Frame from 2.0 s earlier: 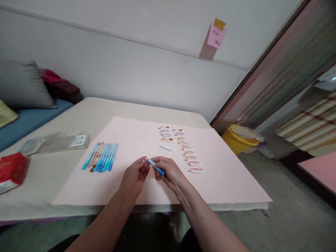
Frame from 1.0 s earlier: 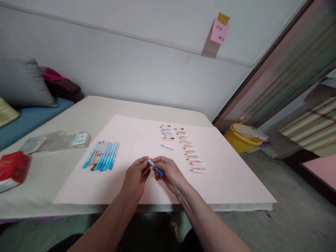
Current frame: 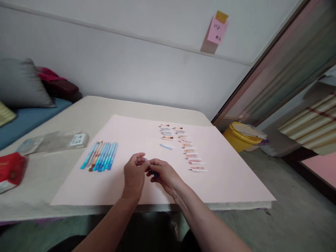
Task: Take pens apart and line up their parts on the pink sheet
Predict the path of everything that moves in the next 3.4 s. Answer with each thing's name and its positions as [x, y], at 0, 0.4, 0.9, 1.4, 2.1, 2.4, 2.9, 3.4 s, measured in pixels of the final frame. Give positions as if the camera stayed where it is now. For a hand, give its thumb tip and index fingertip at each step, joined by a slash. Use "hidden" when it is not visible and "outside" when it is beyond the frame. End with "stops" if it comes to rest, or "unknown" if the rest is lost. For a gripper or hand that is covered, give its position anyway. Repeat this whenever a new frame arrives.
blue pen top half: [152, 169] [150, 162] [167, 143] [168, 137] [167, 140] stops
left hand: [149, 162]/[145, 154] [150, 162]/[147, 155] [147, 156]/[146, 153] [150, 154]/[149, 152] stops
right hand: [149, 166]/[147, 166] [149, 165]/[148, 167] [169, 144]/[170, 146] [169, 139]/[170, 142] [171, 142]/[169, 143] [176, 148]/[174, 148] [173, 146]/[174, 147] [169, 147]/[169, 146]

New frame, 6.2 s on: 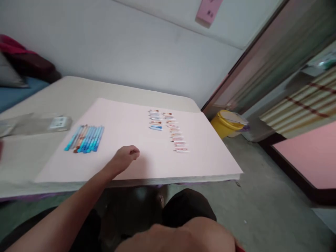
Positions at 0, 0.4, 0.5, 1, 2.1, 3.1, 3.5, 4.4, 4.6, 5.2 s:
blue pen with dark blue top: [99, 139] [99, 139] [99, 139] [106, 135] [130, 144] [130, 146] [130, 146] [130, 148] [132, 148] [132, 151]
left hand: [138, 154]/[139, 154] [113, 149]/[108, 143] [116, 149]/[108, 141] [112, 144]/[114, 139] [128, 139]/[134, 140] [127, 139]/[132, 140] [131, 140]/[132, 144] [130, 140]/[133, 142] [131, 140]/[135, 140] [125, 138]/[128, 140]

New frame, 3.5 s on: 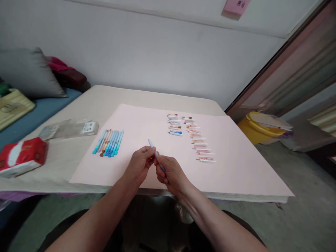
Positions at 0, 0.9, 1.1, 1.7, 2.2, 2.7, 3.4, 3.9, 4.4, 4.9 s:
blue pen with dark blue top: [158, 157] [158, 159] [159, 159] [159, 161] [165, 171] [168, 166] [173, 164] [172, 159] [166, 157] [164, 158]
pale blue pen barrel: hidden hidden hidden [147, 146] [141, 144] [149, 149] [141, 147] [152, 150] [154, 152] [153, 152]
thin white pen refill: hidden hidden hidden hidden [153, 154] [158, 160] [156, 154] [158, 150] [155, 149] [154, 151]
left hand: [155, 148]/[156, 153] [155, 148]/[158, 150] [156, 148]/[159, 148] [149, 145]/[152, 147] [142, 142]/[143, 143] [151, 149]/[152, 151] [142, 145]/[143, 146] [154, 151]/[157, 152] [157, 154]/[158, 155] [157, 156]/[157, 155]
right hand: [159, 154]/[157, 163] [159, 154]/[157, 162] [160, 154]/[158, 162] [159, 155]/[158, 162] [158, 158]/[157, 165] [159, 155]/[162, 159] [165, 160]/[169, 159] [164, 157]/[166, 156] [161, 157]/[158, 156] [160, 160]/[158, 158]

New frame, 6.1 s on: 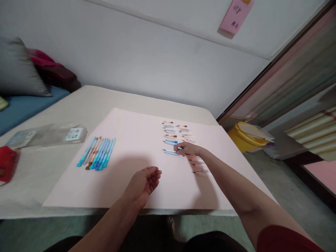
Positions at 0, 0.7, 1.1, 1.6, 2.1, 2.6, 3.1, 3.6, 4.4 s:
blue pen with dark blue top: [179, 148] [170, 145] [169, 148] [172, 149] [170, 147] [169, 147] [168, 143] [169, 142] [170, 145]
left hand: [156, 169]/[156, 168] [156, 169]/[156, 167] [155, 168]/[155, 167] [154, 159]/[155, 160] [164, 146]/[167, 146] [162, 147]/[165, 146] [164, 140]/[163, 139] [166, 140]/[166, 138] [163, 146]/[166, 146]
right hand: [178, 154]/[177, 153] [172, 148]/[168, 148] [172, 148]/[168, 149] [178, 151]/[175, 150] [176, 149]/[173, 149] [175, 149]/[172, 149] [171, 147]/[169, 147] [171, 146]/[170, 146] [176, 147]/[173, 145]

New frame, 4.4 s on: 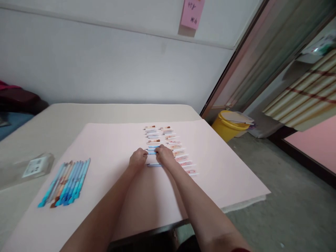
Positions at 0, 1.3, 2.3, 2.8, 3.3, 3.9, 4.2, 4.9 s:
pale blue pen barrel: [154, 165] [153, 160] stops
thin white pen refill: [153, 164] [153, 159] stops
light blue pen with turquoise top: [83, 178] [83, 178] [83, 178] [83, 178] [83, 178] [83, 178] [83, 178] [95, 174]
left hand: [145, 155]/[148, 155] [147, 155]/[147, 157] [149, 157]/[148, 154] [149, 159]/[148, 153] [138, 177]/[138, 171] [122, 215]/[125, 201] [119, 209]/[120, 198] [80, 183]/[82, 185]
right hand: [159, 153]/[156, 152] [164, 156]/[161, 154] [164, 155]/[162, 152] [167, 153]/[165, 149] [136, 186]/[137, 180] [140, 211]/[139, 207] [140, 209]/[138, 208] [146, 210]/[145, 209]

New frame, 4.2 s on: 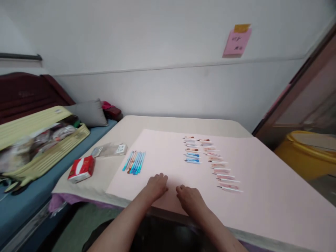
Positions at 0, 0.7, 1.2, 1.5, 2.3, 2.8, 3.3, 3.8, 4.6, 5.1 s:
light blue pen with turquoise top: [142, 162] [148, 162] [166, 171] [183, 180] [174, 175] [175, 175] [176, 175] [175, 175] [173, 176] [175, 180]
left hand: [166, 188]/[166, 181] [144, 162]/[143, 165] unknown
right hand: [181, 194]/[179, 193] [186, 196]/[184, 196] [181, 189]/[178, 188] [185, 179]/[183, 180] [176, 175]/[176, 180] [175, 175]/[175, 180] [177, 174]/[177, 180] [176, 175]/[176, 180] [177, 177]/[176, 181] [176, 182]/[173, 181]

